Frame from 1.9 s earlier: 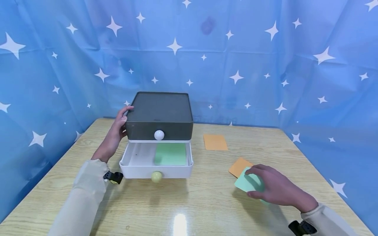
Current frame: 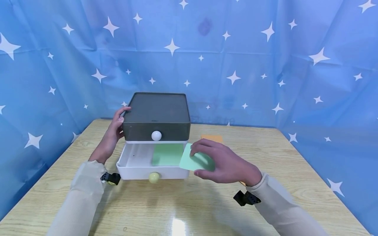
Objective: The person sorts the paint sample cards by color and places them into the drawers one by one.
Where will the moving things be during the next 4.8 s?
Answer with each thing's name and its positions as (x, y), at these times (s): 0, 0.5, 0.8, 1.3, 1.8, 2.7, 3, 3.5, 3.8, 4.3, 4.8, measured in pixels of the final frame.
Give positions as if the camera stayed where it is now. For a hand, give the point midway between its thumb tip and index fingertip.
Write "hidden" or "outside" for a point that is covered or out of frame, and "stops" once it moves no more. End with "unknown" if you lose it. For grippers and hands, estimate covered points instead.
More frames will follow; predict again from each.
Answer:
green paint sample card: (196, 160) (182, 159) (171, 161) (162, 160) (165, 157) (168, 152) (168, 152) (168, 152) (168, 152) (168, 152) hidden
white drawer with green knob: (154, 167) (154, 167) (154, 167) (154, 167) (154, 167) (154, 167) (153, 166) (153, 166) (155, 163) (156, 155) (157, 148)
right hand: (198, 166) (185, 166) (174, 166) (165, 165) (167, 161) (157, 177) (162, 181) (161, 177) (160, 172) (163, 163) (165, 155)

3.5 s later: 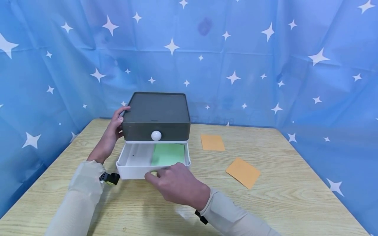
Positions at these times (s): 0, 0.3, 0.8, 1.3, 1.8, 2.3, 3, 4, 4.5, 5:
white drawer with green knob: (153, 167) (154, 163) (156, 155) (157, 148) stops
olive green drawer with dark knob: hidden hidden (153, 164) (153, 164) (153, 164) (157, 162) (156, 168) (156, 179) stops
right hand: (161, 178) (160, 172) (163, 163) (165, 155) (161, 158) (161, 171) (163, 175) (161, 194) (164, 200) (213, 167)

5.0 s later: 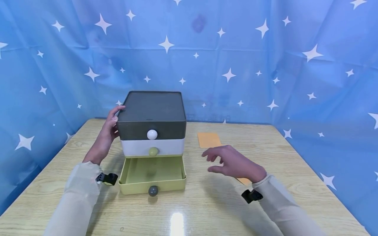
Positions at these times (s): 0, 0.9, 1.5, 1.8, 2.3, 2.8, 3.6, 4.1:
orange paint sample card: (242, 178) (237, 169) (233, 171) (227, 169) (213, 167) (194, 171) (167, 176) (164, 173)
right hand: (209, 164) (235, 168) (231, 170) (225, 168) (211, 169) (192, 175) (165, 182) (163, 179)

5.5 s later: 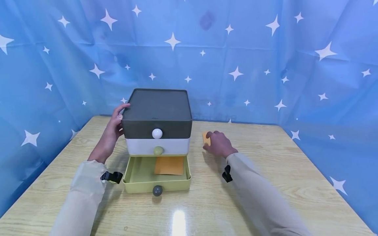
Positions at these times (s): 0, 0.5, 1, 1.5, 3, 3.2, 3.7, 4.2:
orange paint sample card: (211, 139) (211, 139) (212, 139) (211, 148) (199, 167) (197, 168) (193, 172) (184, 177)
right hand: (210, 143) (213, 139) (214, 143) (215, 151) (204, 175) (203, 176) (199, 181) (190, 185)

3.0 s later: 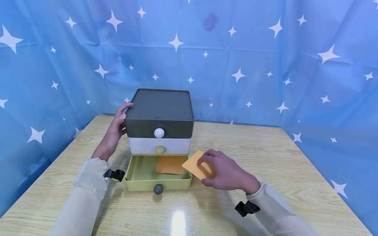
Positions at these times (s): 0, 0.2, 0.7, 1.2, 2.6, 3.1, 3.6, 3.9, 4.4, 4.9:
orange paint sample card: (200, 167) (198, 168) (194, 171) (185, 175) (168, 167) stops
right hand: (205, 175) (203, 176) (200, 180) (191, 184) (173, 173) (173, 175) (167, 182) (166, 192) (167, 195) (169, 185)

